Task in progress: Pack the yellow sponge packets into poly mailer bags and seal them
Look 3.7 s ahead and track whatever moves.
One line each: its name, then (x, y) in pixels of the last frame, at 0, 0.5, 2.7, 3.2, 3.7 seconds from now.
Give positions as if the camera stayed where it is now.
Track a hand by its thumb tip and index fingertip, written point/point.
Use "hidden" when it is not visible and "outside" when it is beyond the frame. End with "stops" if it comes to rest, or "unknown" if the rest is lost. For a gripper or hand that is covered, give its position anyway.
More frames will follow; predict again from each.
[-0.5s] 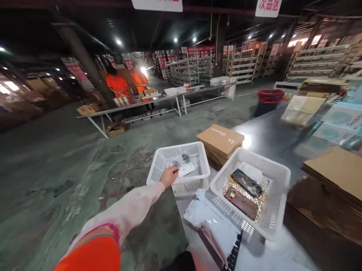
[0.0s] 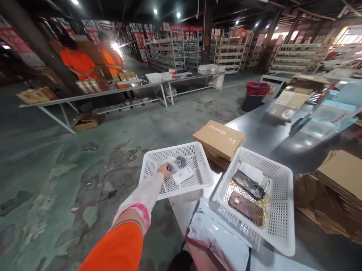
clear packet with dark round item: (180, 186) (196, 205) hidden hidden hidden

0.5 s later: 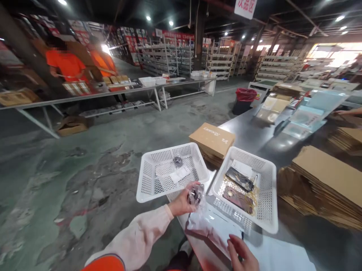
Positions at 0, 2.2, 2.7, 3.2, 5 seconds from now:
grey poly mailer bag: (277, 254) outside outside outside outside
right hand: (230, 245)/(229, 238) outside unknown

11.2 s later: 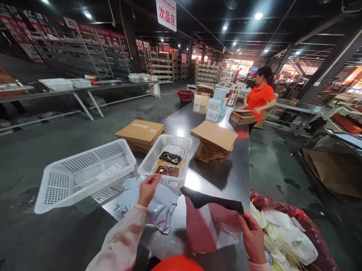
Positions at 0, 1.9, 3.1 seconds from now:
grey poly mailer bag: (212, 222) (226, 215) (212, 218)
left hand: (161, 175)/(160, 177) (197, 193)/(199, 195) (200, 192)/(200, 185)
right hand: (239, 214)/(238, 212) (263, 228)/(262, 233) unknown

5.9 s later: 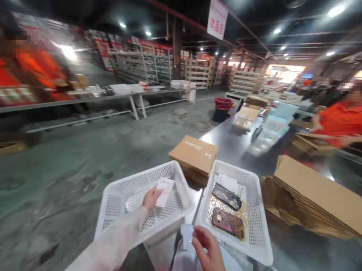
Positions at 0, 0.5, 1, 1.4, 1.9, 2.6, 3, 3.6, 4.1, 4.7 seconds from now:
strip of white shipping labels: (164, 191) (243, 240) outside outside hidden hidden outside outside outside outside
left hand: (166, 192)/(165, 193) (215, 230)/(217, 237) (264, 239)/(258, 242) outside outside outside outside unknown
right hand: (194, 238)/(194, 227) (255, 245)/(245, 237) outside outside unknown

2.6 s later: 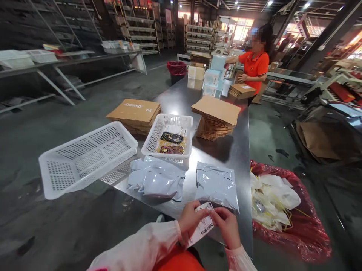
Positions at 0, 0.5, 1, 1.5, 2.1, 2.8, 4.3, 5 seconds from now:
strip of white shipping labels: (201, 224) (192, 219) (175, 218) (155, 217) (134, 210) (126, 188) (111, 188) (81, 185)
left hand: (208, 213)/(204, 213) (198, 217)/(200, 214) unknown
right hand: (210, 210)/(210, 212) (223, 183)/(224, 186) (217, 179)/(223, 174) (160, 212)/(161, 204) (140, 193)/(145, 194) unknown

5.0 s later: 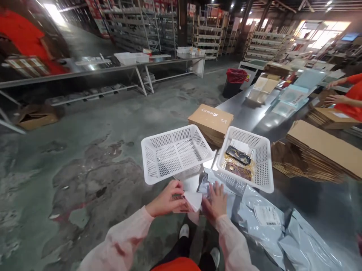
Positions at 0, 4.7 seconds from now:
folded white order slip: (240, 147) (219, 138)
left hand: (188, 202)/(184, 203) (224, 128)/(222, 126)

